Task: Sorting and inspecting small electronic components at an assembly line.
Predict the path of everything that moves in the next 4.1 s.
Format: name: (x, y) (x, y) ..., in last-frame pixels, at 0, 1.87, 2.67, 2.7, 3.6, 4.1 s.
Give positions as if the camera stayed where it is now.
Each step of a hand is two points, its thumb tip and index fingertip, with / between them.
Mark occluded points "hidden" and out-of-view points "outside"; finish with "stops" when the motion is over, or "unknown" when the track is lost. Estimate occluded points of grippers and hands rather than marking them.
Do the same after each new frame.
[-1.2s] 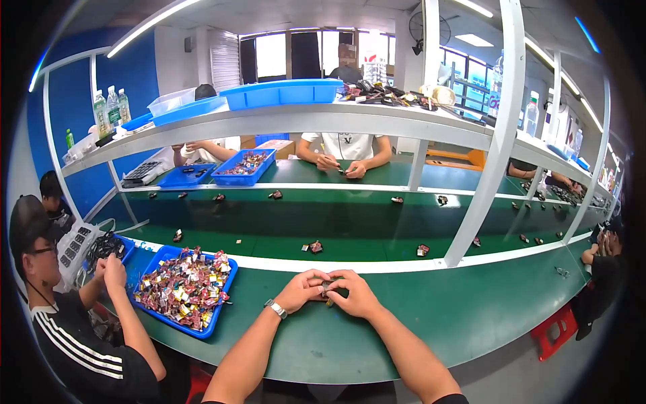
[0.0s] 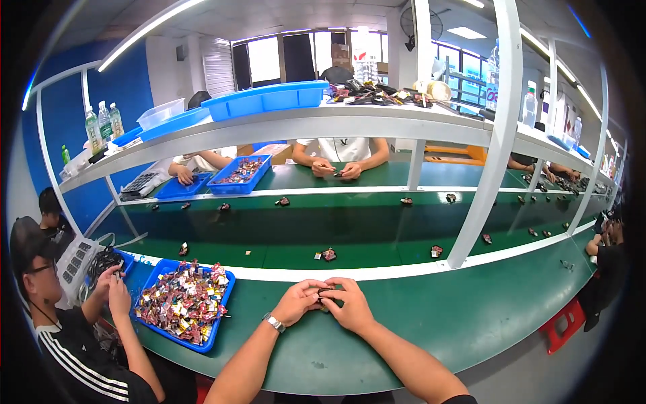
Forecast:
small black electronic module with red circuit board: (322, 299) (322, 294) (333, 295) (333, 295) (391, 239) (442, 248)
small black electronic module with red circuit board: (328, 255) (328, 255) (328, 255) (328, 255) (328, 255) (352, 276)
right hand: (326, 301)/(323, 294) (328, 295)/(328, 288) (330, 292)/(331, 284) (330, 292)/(332, 284) (387, 245)/(396, 237) (353, 284)/(359, 259)

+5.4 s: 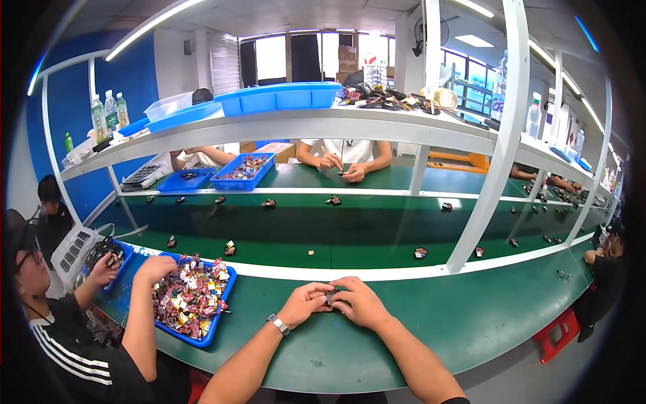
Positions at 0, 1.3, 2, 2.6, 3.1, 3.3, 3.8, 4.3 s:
right hand: (336, 305)/(335, 300) (333, 304)/(330, 297) (331, 302)/(329, 296) (332, 297)/(331, 291) (331, 296)/(332, 290) (331, 297)/(331, 289) (336, 292)/(338, 285) (335, 294)/(334, 290)

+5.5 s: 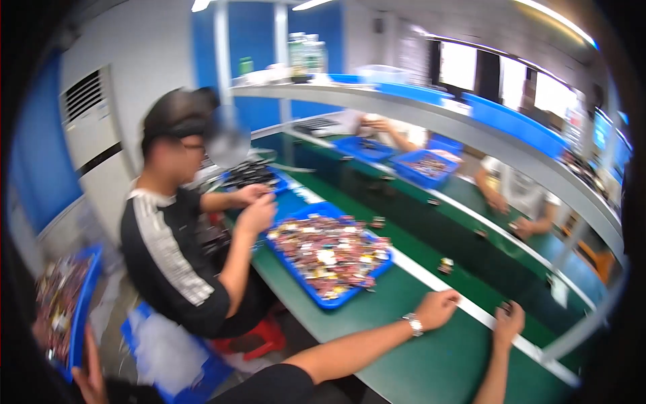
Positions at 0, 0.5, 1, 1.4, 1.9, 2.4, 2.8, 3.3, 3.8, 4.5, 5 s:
small black electronic module with red circuit board: (506, 308) (516, 318) stops
small black electronic module with yellow battery: (445, 266) (445, 266) (459, 269) (481, 317) (464, 320) (483, 320) stops
left hand: (455, 302)/(456, 299) (443, 293)/(444, 290) (442, 290)/(441, 289) (439, 290)/(438, 291) (449, 306)/(453, 312) (445, 313)/(454, 307) (445, 315)/(453, 310) stops
right hand: (503, 311)/(511, 302) (469, 298)/(482, 286) (442, 275)/(458, 271) (461, 326)/(477, 313) (446, 330)/(460, 308) (455, 327)/(465, 312) (450, 324)/(457, 313) (452, 321)/(455, 313) (451, 327)/(453, 320) stops

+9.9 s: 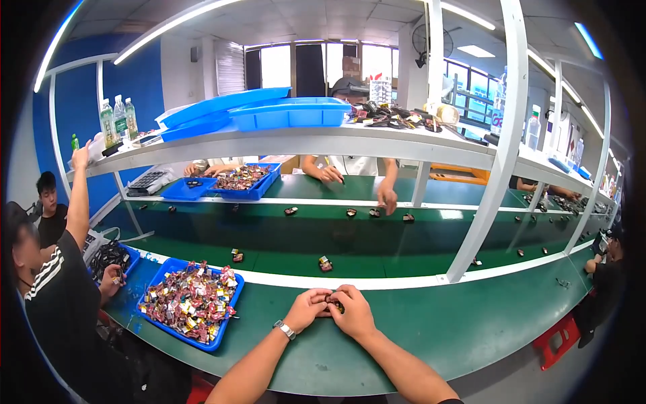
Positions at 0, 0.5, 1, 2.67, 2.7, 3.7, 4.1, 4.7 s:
small black electronic module with yellow battery: (334, 302) (330, 301) (367, 263) (412, 263) stops
small black electronic module with red circuit board: (325, 264) (325, 264) (325, 264) (328, 301) (329, 302) (332, 300) stops
right hand: (333, 303)/(334, 298) (330, 304)/(332, 295) (361, 271)/(366, 260) (340, 303)/(340, 296) (339, 303)/(340, 296) (339, 307)/(336, 301) (339, 308)/(335, 303) (336, 310)/(335, 307)

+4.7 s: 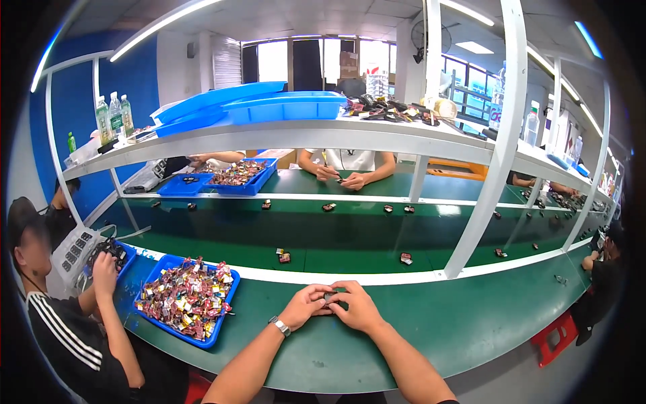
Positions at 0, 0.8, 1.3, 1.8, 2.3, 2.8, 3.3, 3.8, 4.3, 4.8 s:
small black electronic module with red circuit board: (330, 298) (330, 298) (331, 298) (332, 298) (329, 293) (329, 296) (331, 294) (333, 295) (328, 295) (348, 279)
left hand: (324, 302)/(331, 291) (324, 297)/(330, 289) (326, 297)/(333, 289) (327, 297)/(332, 289) (323, 297)/(326, 289) (324, 296)/(327, 289) (325, 293)/(330, 284) (328, 295)/(334, 286) (325, 294)/(328, 287) (321, 290)/(320, 276)
right hand: (333, 306)/(332, 303) (333, 303)/(331, 299) (333, 305)/(330, 298) (331, 303)/(329, 296) (330, 302)/(327, 295) (330, 303)/(326, 296) (333, 297)/(331, 292) (335, 297)/(334, 290) (333, 295)/(333, 291) (344, 278)/(345, 269)

